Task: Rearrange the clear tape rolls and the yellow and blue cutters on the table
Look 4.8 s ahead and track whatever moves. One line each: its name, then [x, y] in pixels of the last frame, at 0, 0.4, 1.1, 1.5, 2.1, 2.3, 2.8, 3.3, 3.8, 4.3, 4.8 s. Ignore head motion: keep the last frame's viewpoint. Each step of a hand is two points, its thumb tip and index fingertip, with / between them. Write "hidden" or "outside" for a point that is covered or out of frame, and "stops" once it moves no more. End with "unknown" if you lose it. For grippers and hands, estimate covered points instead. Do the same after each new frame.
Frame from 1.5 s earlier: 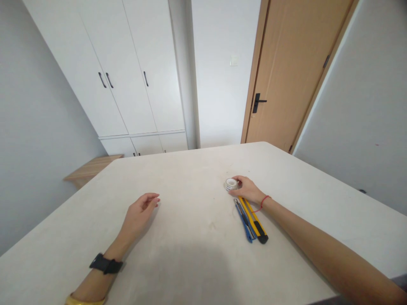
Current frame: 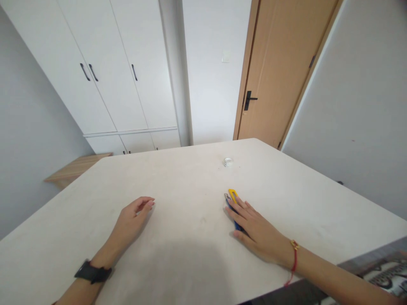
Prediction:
yellow utility cutter: [238, 202] [237, 184] [237, 175] [240, 181] stops
blue utility cutter: [235, 218] [236, 194] [238, 185] [234, 183] stops
left hand: [152, 201]/[153, 202] [152, 202]/[152, 204] [151, 202]/[151, 204] [148, 200]/[148, 202] [138, 197]/[138, 204] stops
right hand: [233, 232]/[224, 208] [235, 204]/[227, 192] [234, 192]/[228, 180] [251, 173]/[248, 168] [256, 172]/[256, 180] [255, 173]/[255, 181] [253, 173]/[253, 181] stops

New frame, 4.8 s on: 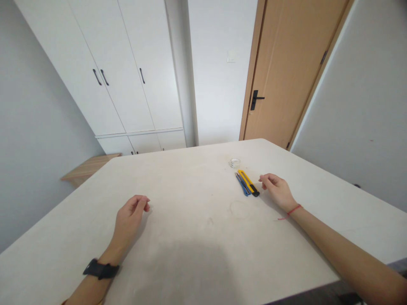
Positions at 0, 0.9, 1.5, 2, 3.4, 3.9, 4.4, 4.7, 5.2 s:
yellow utility cutter: [249, 183] [249, 183] [249, 183] [249, 183] [240, 176] [206, 193] [186, 217] [147, 216] [148, 212]
blue utility cutter: [243, 185] [243, 185] [243, 185] [243, 185] [239, 182] [202, 206] [178, 216] [137, 222] [137, 217]
clear tape roll: [234, 164] [235, 165] [211, 175] [182, 208] [150, 189] stops
clear tape roll with white core: [234, 163] [235, 163] [211, 173] [182, 205] [148, 187] stops
clear tape roll: [234, 161] [235, 161] [211, 171] [182, 203] [145, 184] stops
left hand: [146, 197]/[148, 205] [144, 195]/[147, 204] [148, 196]/[150, 203] [166, 205]/[166, 196] [146, 187]/[146, 176] [180, 205]/[181, 190] [192, 237]/[197, 221] [149, 230]/[157, 216] [147, 229]/[154, 210]
right hand: [260, 175]/[259, 183] [232, 168]/[237, 157] [210, 179]/[211, 169] [180, 219]/[180, 200] [239, 182]/[239, 176] [199, 206]/[203, 198] [217, 194]/[213, 188] [214, 196]/[211, 191] [214, 198]/[210, 192]

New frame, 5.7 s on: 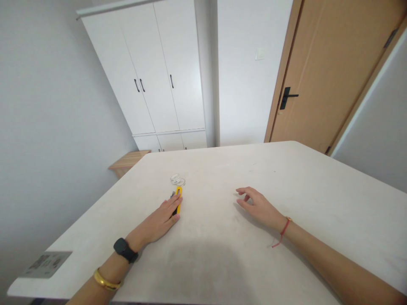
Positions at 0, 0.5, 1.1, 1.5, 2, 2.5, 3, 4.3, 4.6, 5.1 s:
yellow utility cutter: [179, 201] [177, 204] [177, 204] [179, 202] [177, 204] [177, 204] [177, 204] [195, 199] [219, 199] [220, 200]
blue utility cutter: [172, 203] [169, 208] [170, 207] [171, 208] [168, 208] [169, 207] [168, 208] [187, 198] [216, 209] [214, 213]
clear tape roll: [179, 182] [179, 182] [179, 182] [179, 182] [179, 182] [179, 182] [179, 180] [241, 196] [243, 196] [245, 198]
clear tape roll with white core: [177, 180] [177, 180] [177, 180] [177, 180] [177, 180] [177, 180] [177, 178] [231, 194] stops
clear tape roll: [176, 179] [176, 179] [176, 179] [176, 179] [176, 179] [176, 179] [176, 176] [224, 190] stops
left hand: [180, 215]/[183, 198] [170, 213]/[174, 197] [176, 212]/[176, 195] [181, 216]/[181, 197] [168, 222]/[172, 199] [173, 208]/[173, 192] [182, 180]/[173, 171] [204, 210]/[199, 193] [218, 210]/[219, 193] [214, 208]/[216, 196]

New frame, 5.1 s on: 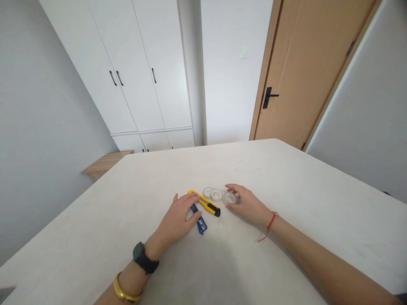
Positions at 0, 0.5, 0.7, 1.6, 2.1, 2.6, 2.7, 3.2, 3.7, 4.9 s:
clear tape roll: [230, 198] [231, 199] [231, 199] [249, 177] [246, 181] [230, 196] [227, 194] [229, 198] [228, 190] [232, 187]
clear tape roll with white core: [216, 195] [216, 195] [216, 195] [216, 195] [216, 195] [216, 195] [217, 194] [222, 186] [220, 189] [211, 191]
left hand: [199, 212]/[201, 199] [191, 202]/[193, 198] [188, 201]/[190, 198] [188, 202]/[191, 199] [189, 202]/[191, 200] [189, 202]/[192, 200] [189, 202]/[192, 200] [189, 202]/[192, 200] [188, 201]/[191, 199] [182, 196]/[182, 195]
right hand: [229, 204]/[225, 187] [231, 211]/[226, 189] [231, 208]/[226, 191] [247, 180]/[248, 170] [245, 185]/[244, 175] [225, 204]/[223, 186] [220, 204]/[218, 185] [223, 192]/[221, 179] [219, 195]/[218, 183] [231, 194]/[228, 184]

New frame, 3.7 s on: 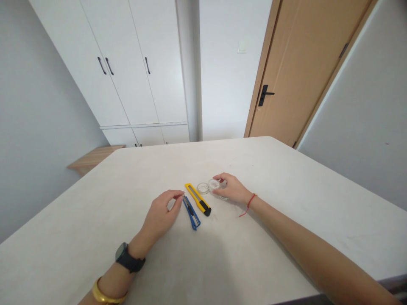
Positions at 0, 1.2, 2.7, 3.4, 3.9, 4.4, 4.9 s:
clear tape roll with white core: [214, 185] [205, 187] [210, 179] [226, 180] stops
left hand: [181, 197]/[184, 195] [175, 191]/[176, 191] [168, 188]/[168, 190] stops
right hand: [213, 191]/[213, 179] [225, 189]/[222, 180] [212, 188]/[208, 177] [228, 188]/[224, 177] stops

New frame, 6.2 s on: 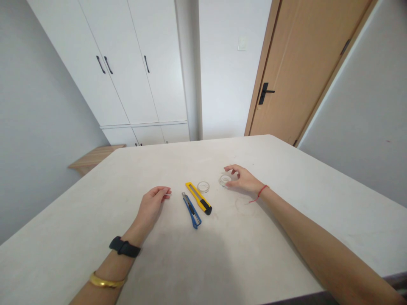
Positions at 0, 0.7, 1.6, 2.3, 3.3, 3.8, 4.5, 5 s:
clear tape roll: [203, 186] [204, 184] [226, 177] stops
right hand: [226, 184]/[223, 171] [204, 190]/[201, 180] [227, 184]/[222, 170] [227, 185]/[222, 171] [228, 187]/[221, 173] [228, 188]/[221, 173] [234, 177]/[230, 161] [233, 173]/[231, 161]

